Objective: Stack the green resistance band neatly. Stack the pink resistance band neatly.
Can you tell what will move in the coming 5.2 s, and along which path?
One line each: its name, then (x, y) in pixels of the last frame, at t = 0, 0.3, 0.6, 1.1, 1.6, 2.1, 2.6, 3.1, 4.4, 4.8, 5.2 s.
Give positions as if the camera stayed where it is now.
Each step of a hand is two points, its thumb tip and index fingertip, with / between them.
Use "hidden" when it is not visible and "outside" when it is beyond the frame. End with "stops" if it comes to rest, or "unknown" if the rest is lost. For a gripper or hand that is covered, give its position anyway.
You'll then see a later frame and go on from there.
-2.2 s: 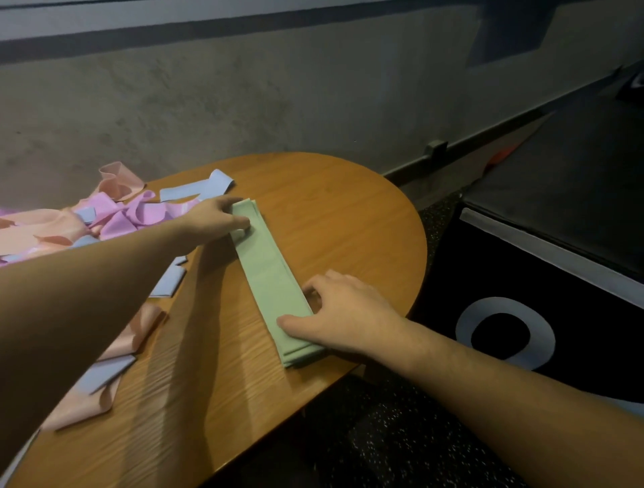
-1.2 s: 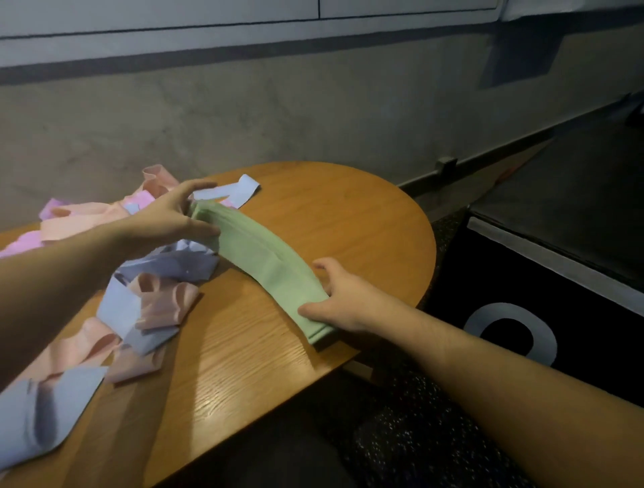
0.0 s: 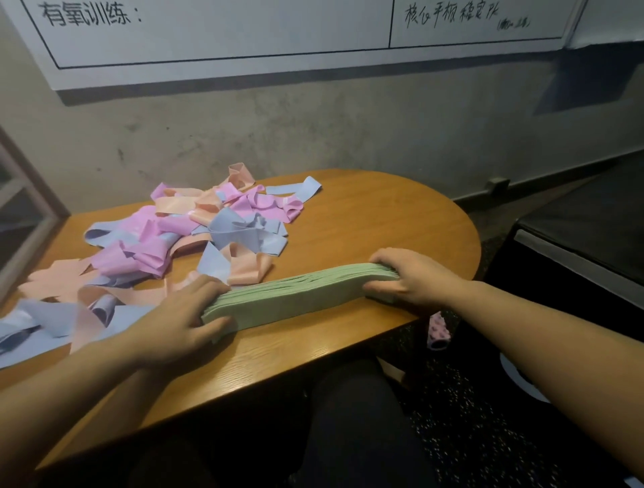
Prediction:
stack of green resistance bands: (300, 295) (302, 294) (303, 298) (303, 293) (346, 233) (398, 199) (419, 208) stops
peach-pink resistance band: (245, 265) (245, 265) (245, 265) (245, 265) (245, 265) (245, 265) hidden hidden (243, 277) (256, 271) (294, 270)
light blue resistance band: hidden hidden hidden hidden hidden hidden hidden hidden (170, 351) (170, 351) (123, 331)
left hand: (232, 318)/(236, 299) (225, 322)/(236, 298) (225, 321)/(229, 292) (231, 314)/(221, 288) (278, 209)/(274, 194) (353, 164)/(348, 158) (386, 172)/(384, 169) (380, 167)/(365, 164) (217, 275)/(220, 246) (228, 268)/(239, 252) (284, 310)/(284, 277)
right hand: (362, 286)/(365, 273) (374, 285)/(374, 257) (377, 294)/(386, 276) (374, 291)/(383, 276) (407, 248)/(412, 245) (440, 220)/(442, 224) (455, 221)/(451, 220) (463, 193)/(464, 189) (247, 267)/(250, 268) (281, 252)/(296, 270) (320, 241)/(322, 253)

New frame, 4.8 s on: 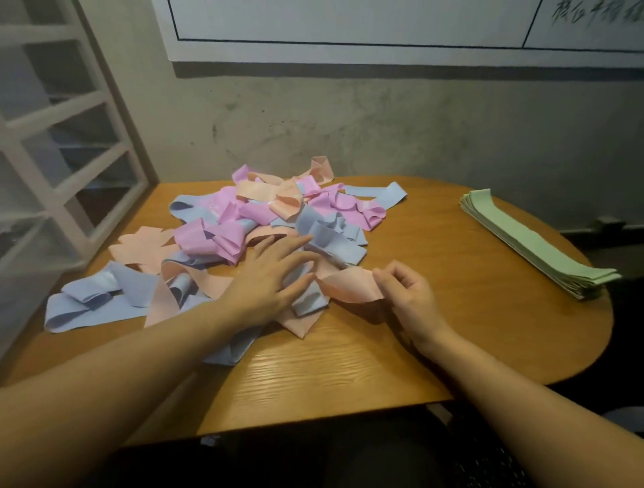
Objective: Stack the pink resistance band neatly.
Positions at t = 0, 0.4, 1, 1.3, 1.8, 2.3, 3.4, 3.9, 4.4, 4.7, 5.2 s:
peach-pink resistance band: (342, 286) (385, 295) (372, 324) (364, 335) (355, 370) (319, 361) (306, 347) (279, 360) (236, 471) outside outside
light blue resistance band: (233, 347) (201, 322) (197, 393) stops
left hand: (311, 274)/(321, 257) (363, 336)/(365, 295) (337, 344)/(330, 307) (334, 347)/(321, 309) (364, 341)/(359, 310) (299, 298)/(306, 309) (301, 324)/(295, 275) (258, 323)/(283, 263) (244, 310)/(243, 310) (265, 319)/(261, 327) (272, 312)/(275, 312)
right hand: (374, 270)/(385, 293) (420, 266)/(421, 281) (418, 264)/(424, 275) (420, 276)/(421, 285) (352, 309)/(372, 322) (328, 334)/(327, 301) (335, 298)/(330, 305) (309, 319)/(305, 311) (313, 345)/(333, 361) (266, 392)/(343, 403) (296, 356)/(311, 320)

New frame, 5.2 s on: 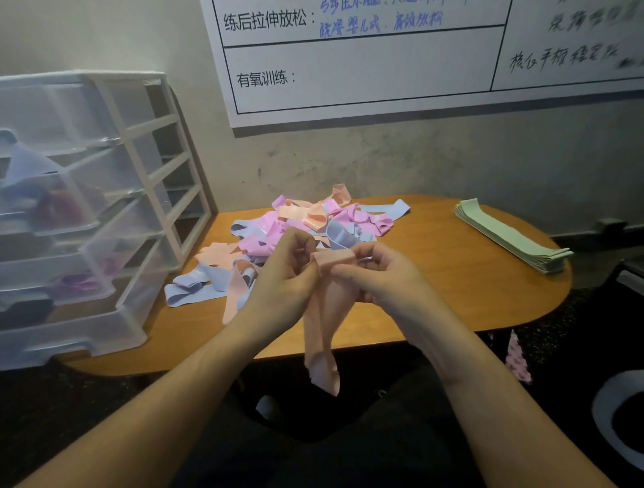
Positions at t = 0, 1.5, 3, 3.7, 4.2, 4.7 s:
peach-pink resistance band: (326, 312) (309, 289) (406, 267) (428, 275) (430, 273) (412, 262)
left hand: (319, 252)/(321, 248) (256, 257)/(259, 255) (373, 224)/(372, 211) (403, 233)/(405, 227) (402, 239)/(412, 236) (350, 263)/(350, 261)
right hand: (332, 268)/(338, 258) (362, 320)/(375, 319) (442, 285)/(439, 287) (444, 312)/(441, 302) (441, 289)/(437, 288) (386, 274)/(381, 276)

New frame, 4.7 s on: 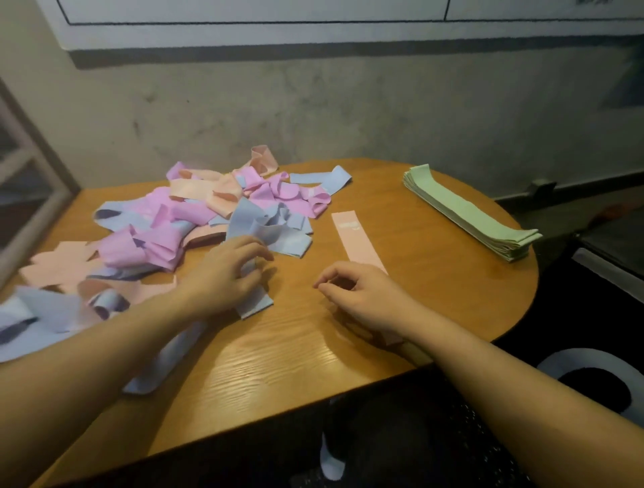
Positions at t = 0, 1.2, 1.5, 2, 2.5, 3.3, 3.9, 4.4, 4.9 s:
peach-pink resistance band: (126, 292) (117, 295) (111, 303) (170, 278) (163, 292) (137, 386) hidden hidden hidden
light blue resistance band: (166, 360) (166, 360) (166, 360) (182, 355) (179, 360) (144, 359) (194, 374) stops
left hand: (269, 269)/(272, 262) (154, 246)/(162, 244) (171, 273)/(175, 272) (177, 312)/(171, 277) (145, 352)/(143, 312) (82, 305)/(57, 312) (211, 263)/(219, 243) (211, 185)/(236, 196) (248, 101)/(306, 123)
right hand: (320, 285)/(314, 288) (176, 291)/(182, 266) (197, 279)/(191, 279) (277, 230)/(267, 225) (284, 219)/(269, 219) (189, 269)/(221, 286) (198, 213)/(210, 222) (233, 208)/(246, 207) (293, 121)/(298, 113)

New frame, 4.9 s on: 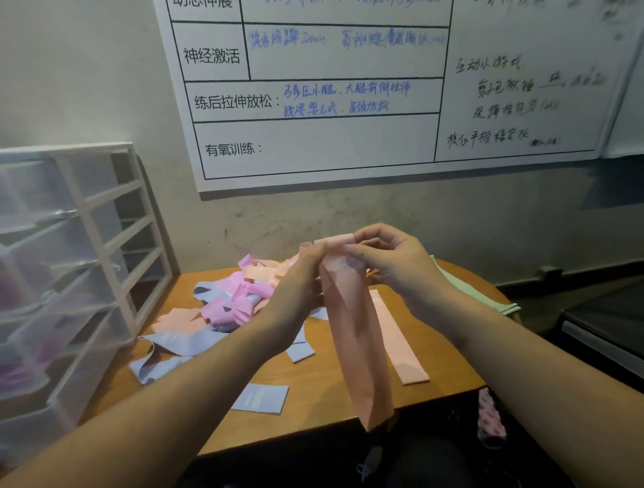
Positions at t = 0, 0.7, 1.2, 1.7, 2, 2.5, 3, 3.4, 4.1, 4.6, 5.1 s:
peach-pink resistance band: (354, 332) (371, 322) (374, 310) (381, 322) (384, 323) (384, 335) (389, 342) stops
left hand: (329, 240)/(349, 245) (358, 263)/(370, 263) (355, 260)/(358, 244) (358, 252)/(340, 250) (368, 260)/(366, 262) (373, 284)/(375, 279) (364, 289)/(369, 281) (376, 311)/(377, 305) (379, 319)/(382, 318) stops
right hand: (346, 247)/(347, 243) (379, 269)/(381, 260) (382, 309)/(376, 316) (388, 337)/(392, 324) (397, 351)/(399, 324) (403, 356)/(398, 337) (410, 367)/(406, 356) (420, 372)/(415, 367) (417, 374)/(412, 369) (415, 373)/(411, 371) (414, 368)/(407, 357)

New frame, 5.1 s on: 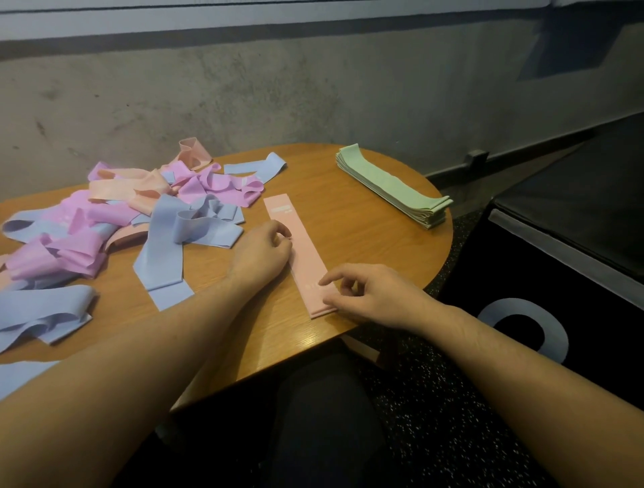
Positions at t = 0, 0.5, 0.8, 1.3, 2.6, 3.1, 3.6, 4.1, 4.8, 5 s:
peach-pink resistance band: outside outside outside outside (9, 297) (79, 303) (109, 304) (126, 312) (149, 297) (164, 301)
left hand: (286, 235)/(289, 230) (227, 242)/(230, 234) (132, 264)/(138, 255) outside (10, 318)/(4, 282) (34, 340)/(36, 292) (44, 298)/(48, 283) (71, 274)/(89, 269) (123, 263)/(138, 269) (143, 286)/(148, 289)
right hand: (323, 297)/(316, 283) (250, 261)/(244, 255) (168, 256)/(157, 253) outside (15, 308)/(17, 307) (124, 299)/(86, 284) (150, 304)/(145, 302) (147, 323)/(141, 275) (175, 278)/(166, 279) (185, 271)/(167, 276)

